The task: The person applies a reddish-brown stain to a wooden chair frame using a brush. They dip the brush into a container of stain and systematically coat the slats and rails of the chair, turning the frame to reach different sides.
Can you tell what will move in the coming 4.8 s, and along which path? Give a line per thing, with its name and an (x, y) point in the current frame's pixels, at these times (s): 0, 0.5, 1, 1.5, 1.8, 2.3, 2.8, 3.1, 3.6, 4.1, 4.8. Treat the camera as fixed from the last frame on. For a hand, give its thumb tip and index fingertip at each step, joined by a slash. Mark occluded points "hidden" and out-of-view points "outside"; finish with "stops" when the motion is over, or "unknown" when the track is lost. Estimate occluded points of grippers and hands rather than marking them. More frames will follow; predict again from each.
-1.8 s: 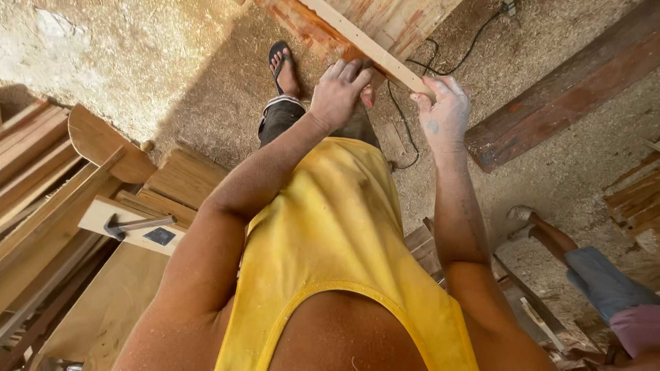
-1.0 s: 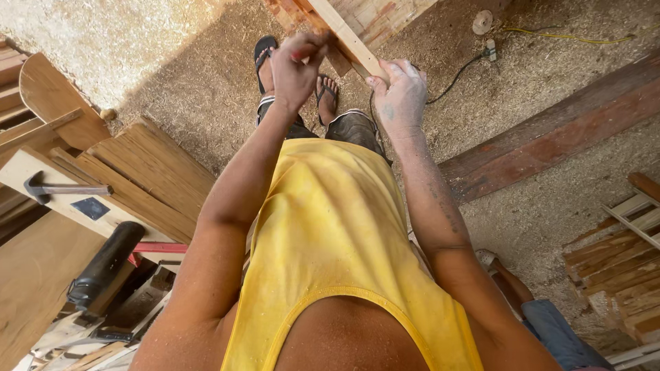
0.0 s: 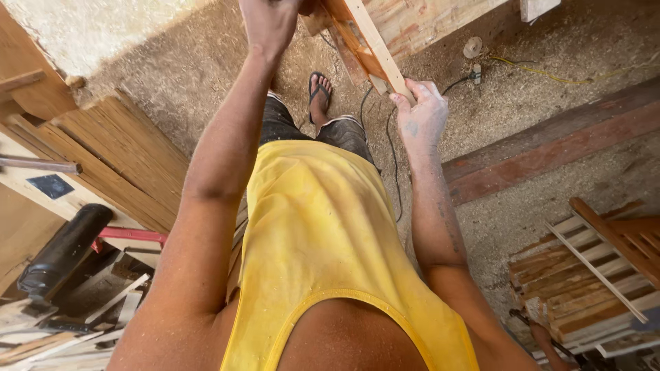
slatted wooden chair frame: (361, 36) (378, 50) (383, 70) (387, 58) (376, 49) (373, 43) (365, 25) outside outside outside outside
wide paintbrush with red-tipped handle: (363, 73) (379, 106) (386, 109) (329, 50) (344, 31) (354, 86) (296, 3) outside outside outside outside
right hand: (398, 98)/(410, 83) (405, 93)/(414, 79) (400, 100)/(409, 86) (403, 96)/(412, 80) (399, 92)/(408, 77) (403, 93)/(412, 77) (402, 95)/(412, 79) (377, 67)/(408, 37) (357, 14)/outside outside outside

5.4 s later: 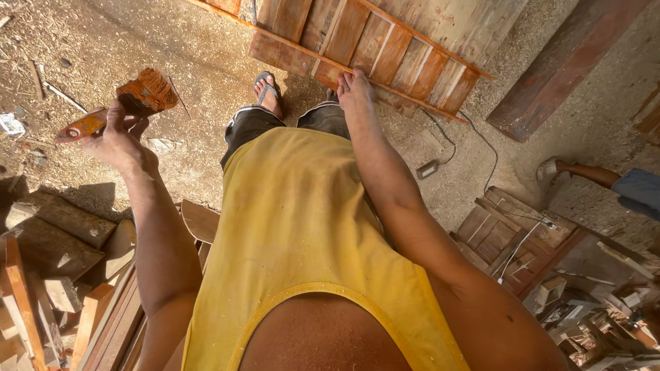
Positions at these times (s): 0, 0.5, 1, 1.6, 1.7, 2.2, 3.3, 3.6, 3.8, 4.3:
slatted wooden chair frame: (345, 36) (352, 32) (432, 88) (613, 130) (494, 46) (336, 79) (334, 77) (353, 80) (378, 80) (408, 86)
wide paintbrush with red-tipped handle: (126, 105) (113, 121) (100, 91) outside outside (169, 98) (177, 89) (199, 19) outside outside
left hand: (115, 104)/(99, 105) (105, 118)/(87, 119) (88, 88)/(72, 87) outside outside (167, 86)/(150, 92) (181, 82)/(176, 93) unknown
right hand: (356, 65)/(354, 66) (372, 62)/(368, 64) (469, 96)/(467, 98) (592, 191)/(607, 184) (535, 164)/(548, 143) (412, 104)/(407, 88) (408, 104)/(412, 87) (412, 97)/(418, 80) (409, 97)/(414, 82) (412, 100)/(414, 88)

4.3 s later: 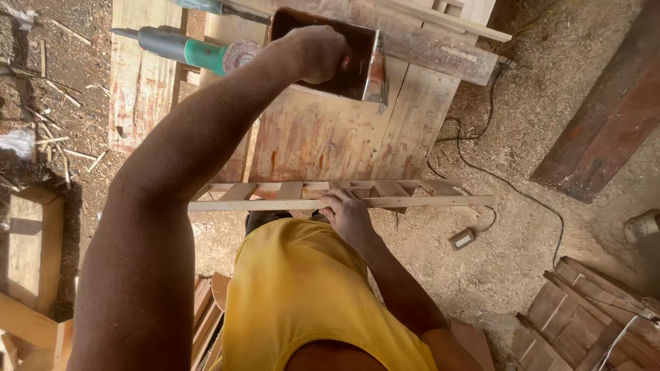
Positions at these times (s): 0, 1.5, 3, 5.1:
slatted wooden chair frame: (315, 196) (302, 197) (253, 176) (257, 165)
wide paintbrush with red-tipped handle: (345, 62) (257, 76) (150, 227) hidden
left hand: (339, 60)/(340, 68) (256, 96)/(258, 96) (139, 239)/(142, 235) (145, 216)/(149, 218)

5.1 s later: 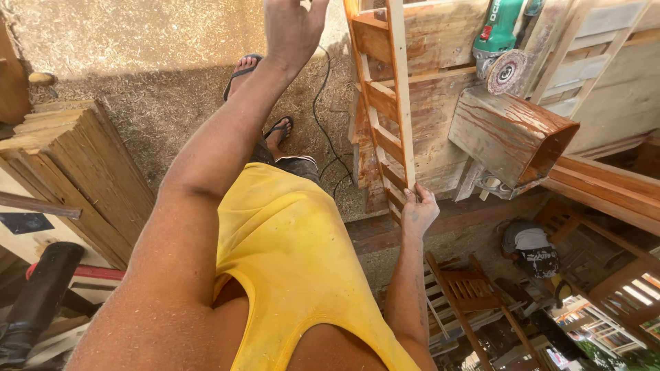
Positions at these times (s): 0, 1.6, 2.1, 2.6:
slatted wooden chair frame: (384, 98) (391, 150) (391, 144) (391, 115)

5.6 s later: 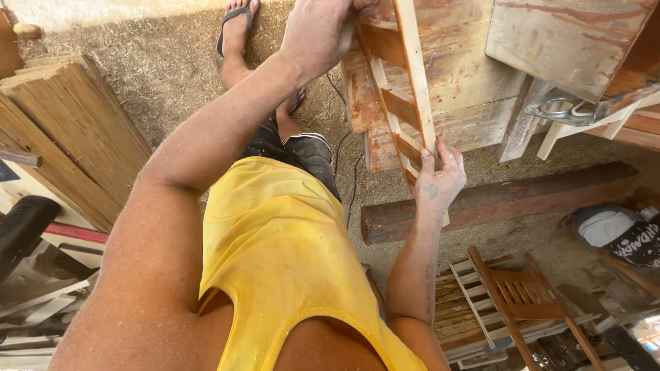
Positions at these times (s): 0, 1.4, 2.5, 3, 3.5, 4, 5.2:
slatted wooden chair frame: (394, 67) (399, 65) (399, 121) (402, 125) (390, 114) (389, 103) (394, 127)
wide paintbrush with red-tipped handle: (363, 5) (351, 13) (371, 94) (373, 89) (359, 73) (357, 79) (364, 103)
left hand: (361, 19)/(368, 1) outside (359, 95)/(374, 86) (373, 89)/(379, 85) (352, 65)/(350, 56) (354, 62)/(348, 58) (369, 101)/(383, 94)
right hand: (426, 152)/(440, 138) (427, 157)/(440, 142) (412, 169)/(427, 161) (414, 170)/(428, 161) (410, 180)/(422, 166) stops

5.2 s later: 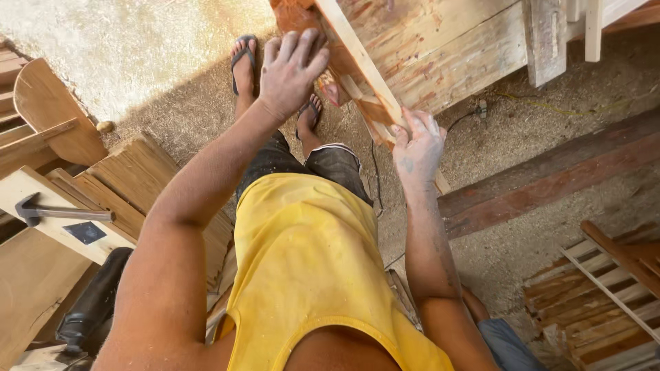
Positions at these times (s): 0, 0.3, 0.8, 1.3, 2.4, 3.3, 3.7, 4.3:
slatted wooden chair frame: (356, 67) (353, 68) (358, 76) (366, 74) (380, 107) (375, 92) (372, 78) (378, 104)
wide paintbrush with red-tipped handle: (311, 52) (300, 29) (303, 42) (346, 81) (353, 106) (329, 84) (329, 60) (368, 141)
left hand: (318, 49)/(326, 33) (298, 21)/(293, 18) (305, 62)/(306, 55) (345, 110)/(355, 92) (363, 124)/(367, 119) (330, 72)/(329, 70) (337, 69)/(322, 57) (367, 153)/(374, 142)
right hand: (399, 120)/(406, 99) (391, 122)/(401, 102) (405, 152)/(416, 135) (411, 149)/(421, 135) (420, 156)/(428, 139) (419, 158)/(425, 141) (418, 154)/(425, 137) (417, 162)/(425, 146)

